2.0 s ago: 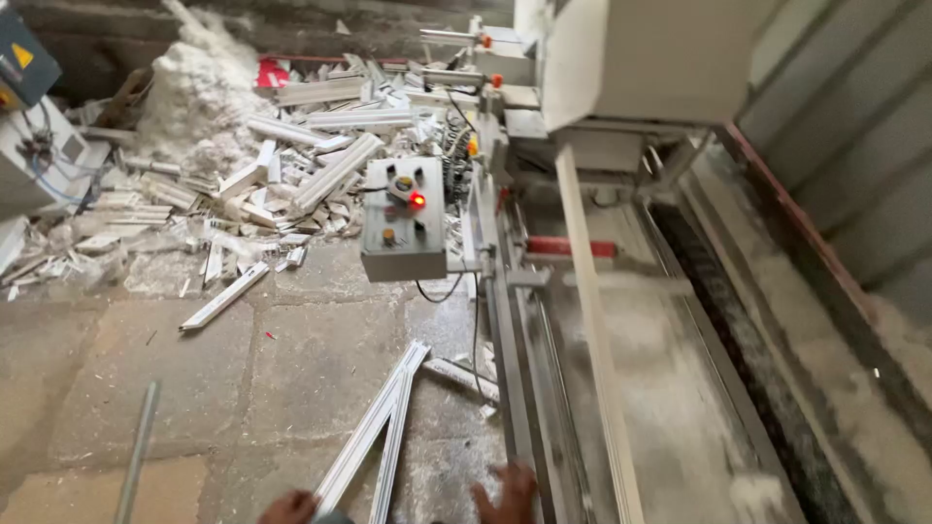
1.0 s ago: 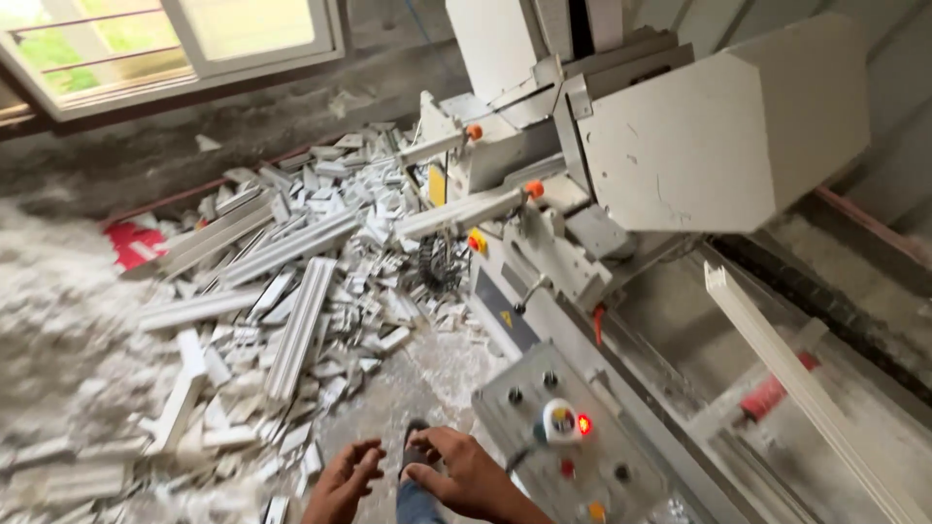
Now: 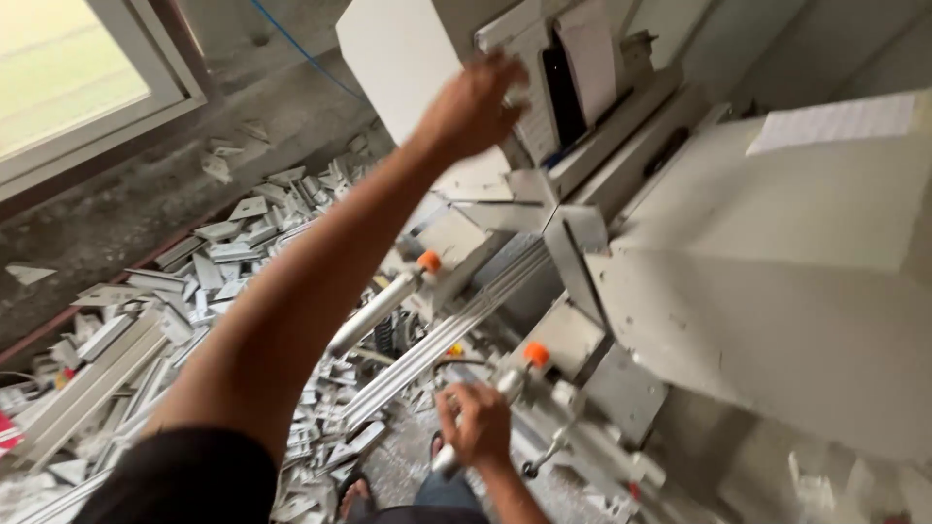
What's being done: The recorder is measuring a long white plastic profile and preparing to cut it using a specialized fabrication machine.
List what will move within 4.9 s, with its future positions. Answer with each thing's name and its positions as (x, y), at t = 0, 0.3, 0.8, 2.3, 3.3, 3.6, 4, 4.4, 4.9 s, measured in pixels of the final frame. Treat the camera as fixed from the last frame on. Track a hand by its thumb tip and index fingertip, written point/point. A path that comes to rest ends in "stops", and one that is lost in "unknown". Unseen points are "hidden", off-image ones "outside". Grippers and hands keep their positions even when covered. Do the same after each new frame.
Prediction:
left hand: (522, 109)/(521, 85) (494, 65)/(498, 50) (504, 94)/(502, 58) (483, 114)/(476, 34) (490, 131)/(475, 48) (485, 127)/(475, 41) (488, 137)/(478, 48) (491, 140)/(479, 53) (498, 348)/(477, 317)
right hand: (439, 397)/(447, 399) (439, 405)/(446, 408) (448, 426)/(462, 424) (441, 418)/(456, 411) (441, 421)/(456, 412) (440, 420)/(455, 413) (439, 420)/(454, 413) (440, 423)/(453, 415) (448, 426)/(456, 417)

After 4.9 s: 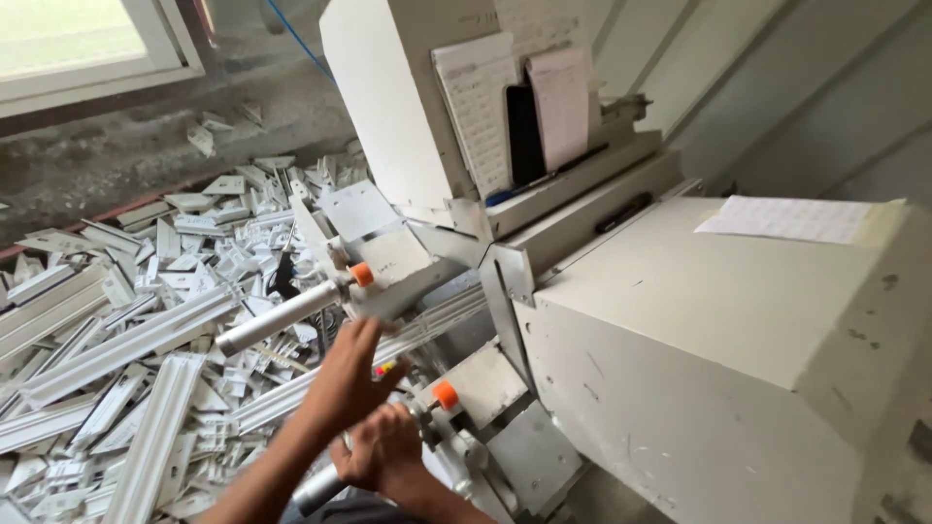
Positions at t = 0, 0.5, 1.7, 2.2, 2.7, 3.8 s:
left hand: (406, 366)/(394, 329) (394, 436)/(386, 401) (407, 410)/(410, 404) (428, 443)/(430, 437) (429, 461)/(431, 452) (511, 426)/(514, 416)
right hand: (337, 436)/(350, 428) (360, 434)/(368, 421) outside outside outside outside

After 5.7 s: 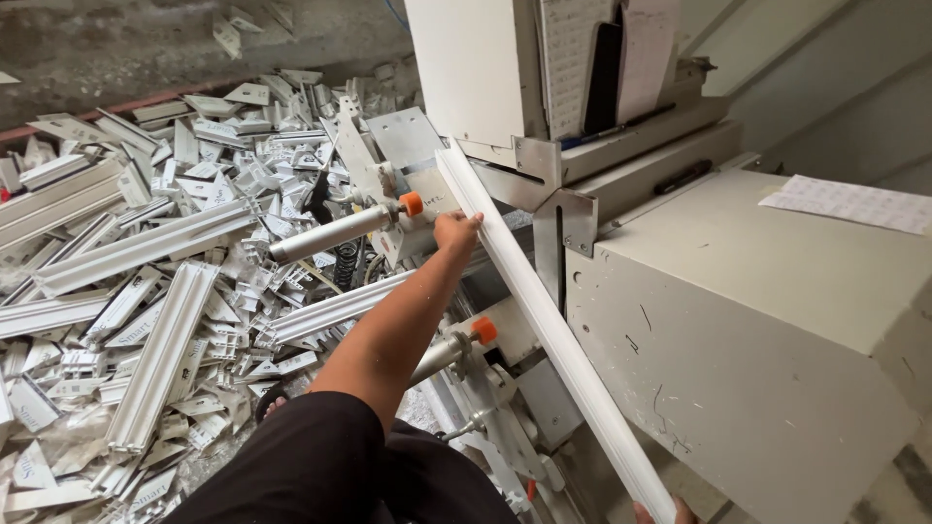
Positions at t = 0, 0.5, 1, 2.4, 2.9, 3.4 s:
long white plastic profile: (568, 354) (571, 359) (610, 415) (676, 473) stops
left hand: (482, 217)/(473, 222) (482, 209)/(474, 221) (499, 219)/(492, 233) (447, 412)/(443, 382) (448, 399)/(437, 375) outside/(525, 518)

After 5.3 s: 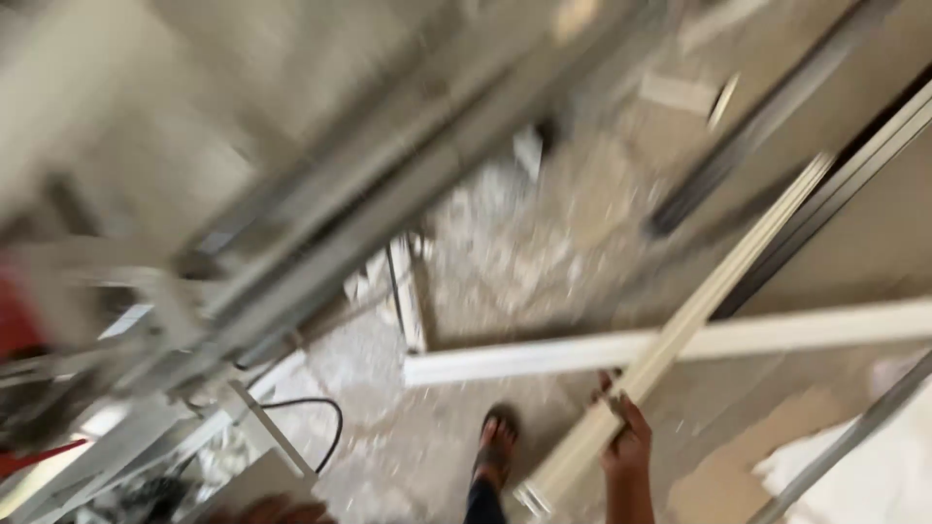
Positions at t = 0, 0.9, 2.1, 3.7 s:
long white plastic profile: (681, 329) outside outside outside
left hand: outside/(278, 500) outside outside outside
right hand: (629, 395)/(619, 376) outside (130, 358)/(146, 354) outside

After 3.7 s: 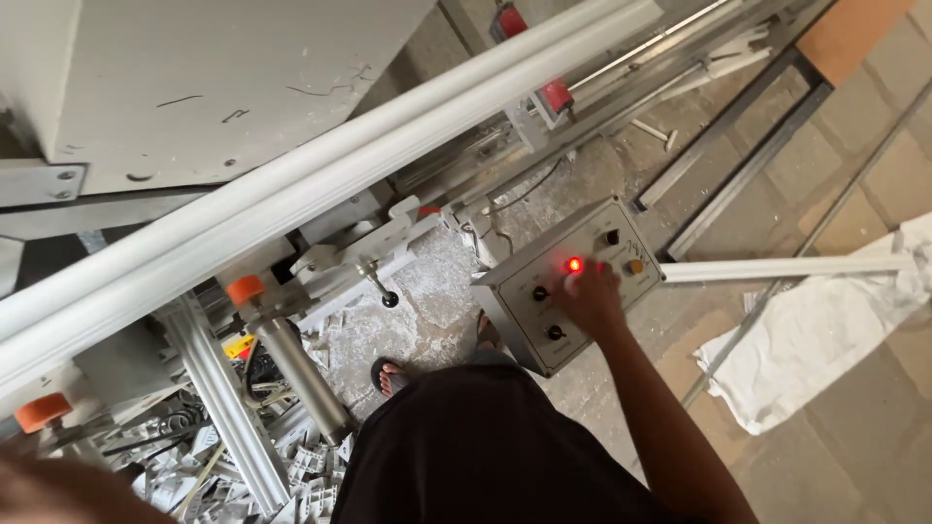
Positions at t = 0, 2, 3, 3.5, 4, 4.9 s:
tape measure: (582, 288) (326, 244) (309, 237) (302, 241) (291, 251) (169, 331)
left hand: (79, 425)/(76, 409) (82, 380)/(63, 397) (129, 342)/(91, 365) (134, 337)/(90, 360) (144, 330)/(111, 361) outside
right hand: (555, 281)/(584, 257) (512, 131)/(510, 135) (454, 184)/(463, 140) (446, 190)/(452, 143) (459, 182)/(445, 149) (458, 179)/(439, 149)

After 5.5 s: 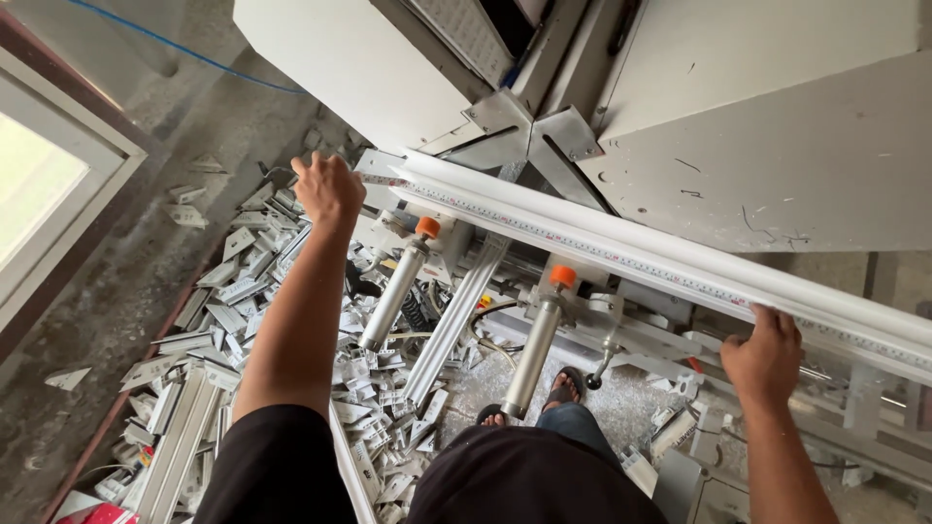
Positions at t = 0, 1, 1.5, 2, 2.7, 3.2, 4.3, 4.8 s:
tape measure: (546, 234) (546, 238) (556, 246) (559, 246) (563, 248) (562, 253) (561, 238) (583, 248)
left hand: (356, 178)/(337, 177) (353, 177)/(337, 178) (389, 187)/(365, 186) (408, 191)/(388, 185) (406, 192)/(381, 178) (398, 193)/(381, 182) (410, 183)/(387, 171) (445, 198)/(420, 190)
right hand: (741, 336)/(753, 304) (729, 344)/(748, 309) (731, 343)/(746, 307) (729, 347)/(745, 310) (730, 349)/(744, 315) (728, 355)/(744, 322) (726, 332)/(741, 307) (726, 332)/(741, 310)

